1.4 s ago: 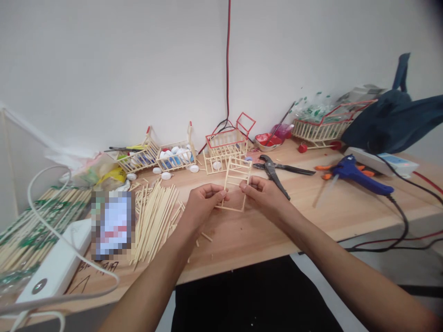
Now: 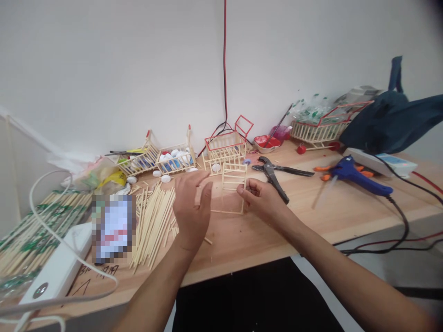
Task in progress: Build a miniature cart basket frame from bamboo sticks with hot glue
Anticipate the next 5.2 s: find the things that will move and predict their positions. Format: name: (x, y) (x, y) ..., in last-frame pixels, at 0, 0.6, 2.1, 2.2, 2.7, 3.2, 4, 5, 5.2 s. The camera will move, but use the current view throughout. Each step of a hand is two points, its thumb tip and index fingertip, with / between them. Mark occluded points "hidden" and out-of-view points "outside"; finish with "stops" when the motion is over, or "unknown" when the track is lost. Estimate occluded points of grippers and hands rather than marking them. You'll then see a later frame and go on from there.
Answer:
ladder-shaped bamboo stick frame: (233, 188) (235, 189) (237, 187) (237, 188) (236, 189) (237, 190) (238, 190) (243, 180) (248, 175)
left hand: (207, 183)/(208, 173) (174, 179)/(172, 181) (200, 175)/(200, 186) (217, 186)/(215, 193) (231, 197)/(225, 202) (231, 199)/(226, 204) (232, 199)/(227, 204) (220, 187)/(218, 197) (206, 180)/(204, 196)
right hand: (238, 188)/(245, 198) (238, 188)/(244, 196) (243, 186)/(245, 192) (242, 186)/(245, 193) (239, 189)/(242, 192) (240, 189)/(243, 193) (240, 190)/(242, 191) (245, 180)/(249, 184) (249, 175)/(252, 182)

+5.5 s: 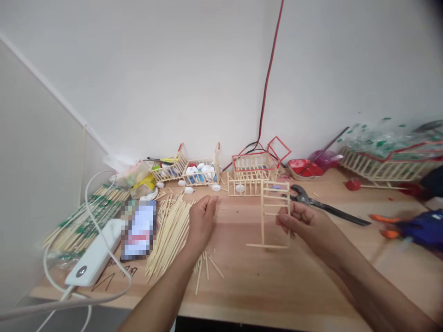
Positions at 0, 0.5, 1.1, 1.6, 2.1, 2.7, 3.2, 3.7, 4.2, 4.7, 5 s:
ladder-shaped bamboo stick frame: (276, 215) (274, 216) (274, 202) (255, 197) (254, 199) stops
left hand: (215, 197)/(211, 213) (214, 195)/(212, 196) (195, 187)/(196, 201) (231, 192)/(230, 199) (250, 205)/(241, 193) (239, 203)/(233, 191) (246, 209)/(245, 216) stops
right hand: (276, 214)/(282, 223) (276, 212)/(282, 219) (275, 205)/(277, 207) (256, 199)/(263, 203) (256, 201)/(262, 204) (257, 202)/(263, 207) (254, 205)/(262, 207) stops

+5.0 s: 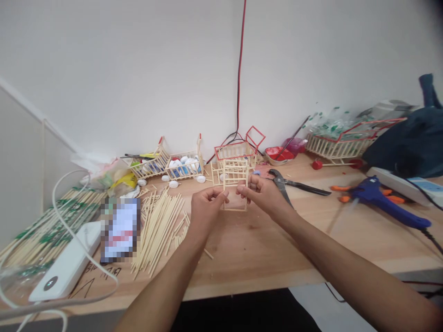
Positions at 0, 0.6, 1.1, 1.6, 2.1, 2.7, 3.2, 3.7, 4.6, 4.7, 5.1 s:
left hand: (228, 192)/(228, 200) (227, 190)/(227, 199) (225, 189)/(224, 181) (228, 188)/(230, 185) (229, 187)/(228, 188) (220, 189)/(216, 181) (229, 190)/(227, 196) (230, 190)/(229, 193) (231, 191)/(227, 195) (231, 193)/(228, 193) (212, 181)/(214, 182)

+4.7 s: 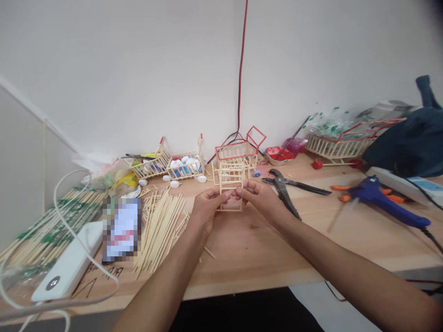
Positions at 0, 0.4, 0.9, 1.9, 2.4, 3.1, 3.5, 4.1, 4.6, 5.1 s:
ladder-shaped bamboo stick frame: (231, 186) (240, 179) (240, 180) (237, 183) (237, 185) (234, 186) (233, 189) (232, 191) (232, 192) (233, 199)
left hand: (233, 193)/(230, 193) (214, 181)/(215, 181) (213, 183)/(215, 194) (230, 193)/(228, 197) (230, 194)/(228, 196) (226, 189)/(229, 188) (230, 192)/(232, 189) (233, 193)/(233, 193) (234, 193)/(232, 196) (233, 196)/(231, 200)
right hand: (234, 190)/(238, 193) (243, 182)/(246, 187) (244, 181)/(246, 186) (240, 186)/(241, 189) (240, 185)/(241, 189) (239, 188)/(239, 194) (236, 190)/(239, 195) (235, 191)/(238, 195) (235, 194)/(237, 197) (241, 196)/(241, 197)

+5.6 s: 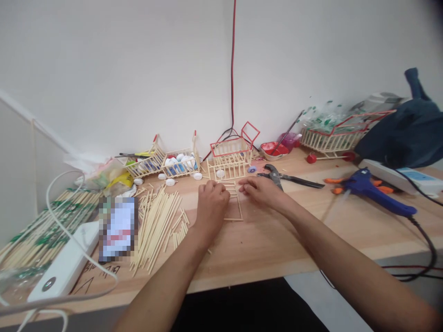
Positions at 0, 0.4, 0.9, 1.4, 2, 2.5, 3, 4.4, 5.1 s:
ladder-shaped bamboo stick frame: (230, 200) (229, 200) (229, 200) (229, 199) (230, 199) (229, 201) (228, 205) (205, 173) (209, 177)
blue hot glue gun: (365, 186) (365, 186) (365, 186) (365, 186) (368, 185) (406, 159) (279, 154) (236, 187) (232, 191)
left hand: (229, 198)/(227, 201) (228, 199)/(227, 204) (228, 200)/(226, 205) (228, 201)/(226, 205) (227, 200)/(226, 202) (219, 202)/(215, 208) (212, 204)/(214, 205) (189, 178)/(193, 178) (194, 180)/(199, 180)
right hand: (244, 188)/(238, 187) (249, 180)/(244, 181) (305, 145)/(297, 149) (370, 176)/(366, 175) (363, 188)/(376, 179) (371, 176)/(379, 183) (268, 164)/(269, 165) (241, 198)/(241, 197) (239, 201)/(236, 195)

